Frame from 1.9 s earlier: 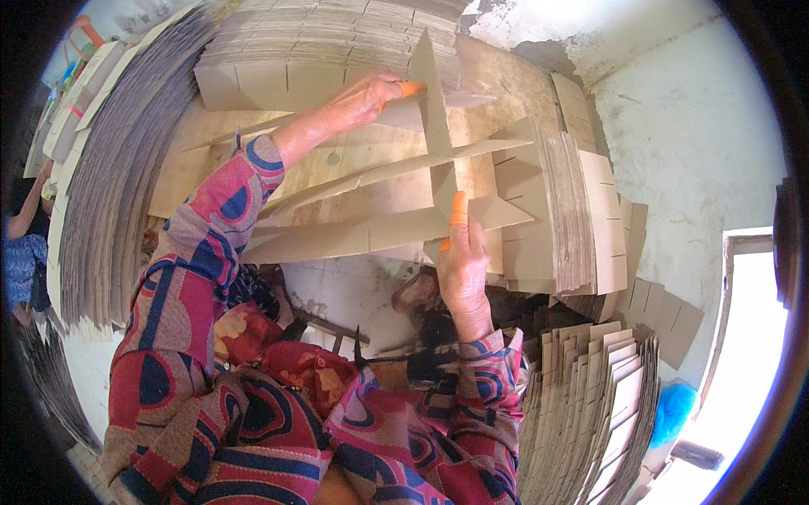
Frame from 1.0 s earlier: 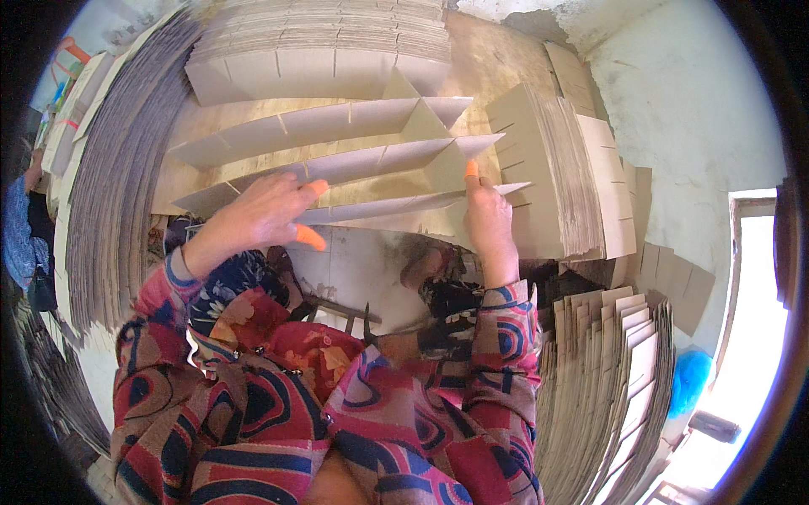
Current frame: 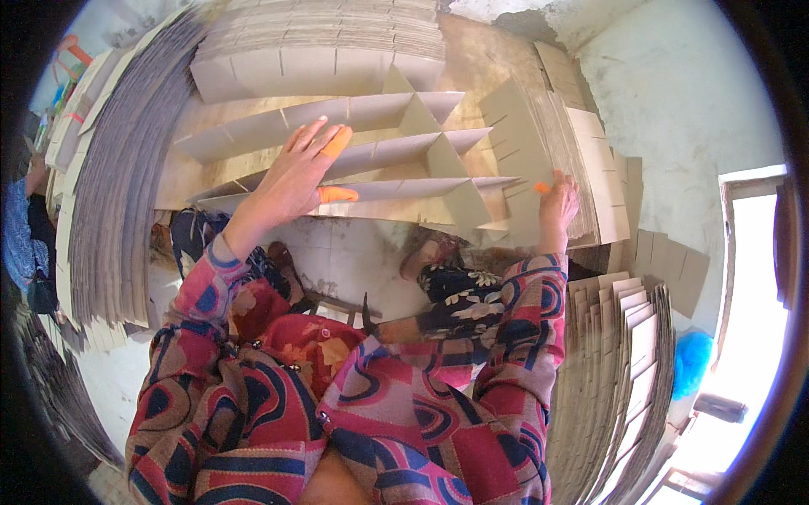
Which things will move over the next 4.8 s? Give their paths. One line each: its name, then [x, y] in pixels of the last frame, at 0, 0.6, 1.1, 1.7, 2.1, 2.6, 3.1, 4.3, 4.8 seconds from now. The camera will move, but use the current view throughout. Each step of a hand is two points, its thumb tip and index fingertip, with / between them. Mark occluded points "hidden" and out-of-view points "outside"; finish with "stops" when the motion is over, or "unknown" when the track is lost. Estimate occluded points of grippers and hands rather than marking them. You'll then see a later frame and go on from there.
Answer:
cardboard divider grid: [351, 155] [335, 153] [322, 156] [319, 157] [319, 155] [317, 158] [320, 154] [318, 160] [313, 161]
short slotted cardboard strip: [518, 154] [542, 153] [421, 115] [404, 121] [396, 120] [396, 122] [397, 116] [390, 121] [390, 123]
left hand: [348, 195]/[344, 133] [308, 201]/[300, 188] [316, 205]/[309, 192] [321, 202]/[313, 193] [322, 200]/[314, 194] [324, 202]/[316, 195] [326, 204]/[318, 197] [325, 203]/[313, 197] [320, 119]/[313, 104]
right hand: [546, 184]/[556, 174] [569, 179]/[574, 165] [468, 170]/[487, 127] [451, 166]/[460, 124] [440, 162]/[446, 121] [442, 166]/[450, 129] [446, 164]/[452, 122] [444, 167]/[446, 126] [439, 168]/[445, 127]

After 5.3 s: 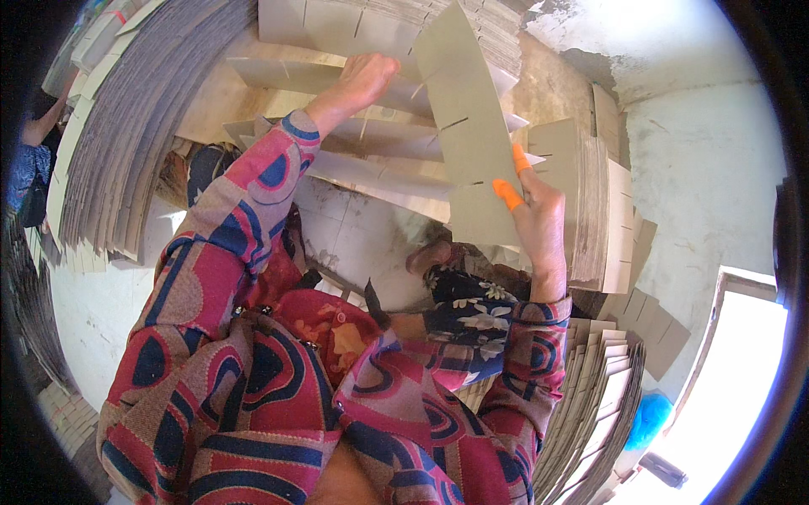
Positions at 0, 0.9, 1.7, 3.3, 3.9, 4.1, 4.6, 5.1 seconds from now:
cardboard divider grid: [373, 135] [384, 134] [386, 134] [385, 112] [401, 134] [401, 134] [401, 134] [392, 131]
short slotted cardboard strip: [468, 126] [439, 151] stops
short slotted cardboard strip: [559, 170] [559, 170] [583, 193] [366, 132] [376, 132] stops
short slotted cardboard strip: hidden hidden hidden [556, 190] [556, 190] [556, 190] [570, 201] [627, 161]
left hand: [382, 75]/[383, 75] [394, 90]/[405, 66] [280, 162]/[277, 129] [332, 160]/[338, 157] [294, 172]/[300, 127] [283, 166]/[287, 122] [285, 160]/[285, 126] [281, 162]/[275, 128]
right hand: [500, 186]/[516, 148] [472, 189]/[478, 171] [590, 227]/[598, 226] [391, 166]/[397, 145] [571, 227]/[591, 220] [569, 236]/[581, 230] [590, 235]/[590, 232] [606, 213]/[611, 212]

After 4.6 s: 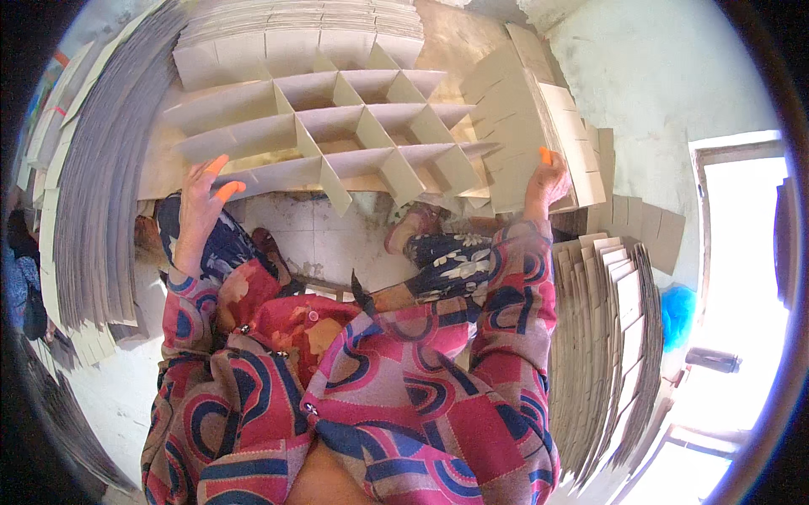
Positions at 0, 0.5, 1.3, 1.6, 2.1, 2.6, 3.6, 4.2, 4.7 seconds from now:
cardboard divider grid: [326, 126] [318, 127] [314, 97] [314, 100] [303, 105] [297, 120] [319, 140] [266, 116] [40, 160]
short slotted cardboard strip: [512, 133] [544, 70] [247, 107] [244, 114] [242, 126] [252, 141] hidden hidden hidden
left hand: [234, 188]/[224, 157] [231, 190]/[217, 162] [243, 181]/[238, 173] [242, 178]/[240, 171] [246, 177]/[243, 171] [245, 173]/[242, 168] [248, 126]/[259, 82] [229, 130]/[233, 111] [58, 181]/[42, 162]
right hand: [546, 158]/[546, 156] [547, 128]/[554, 126] [284, 138]/[282, 91] [281, 139]/[276, 92] [273, 154]/[267, 111] [278, 172]/[265, 139] [317, 141]/[316, 111] [382, 110]/[392, 73] [520, 163]/[536, 143]

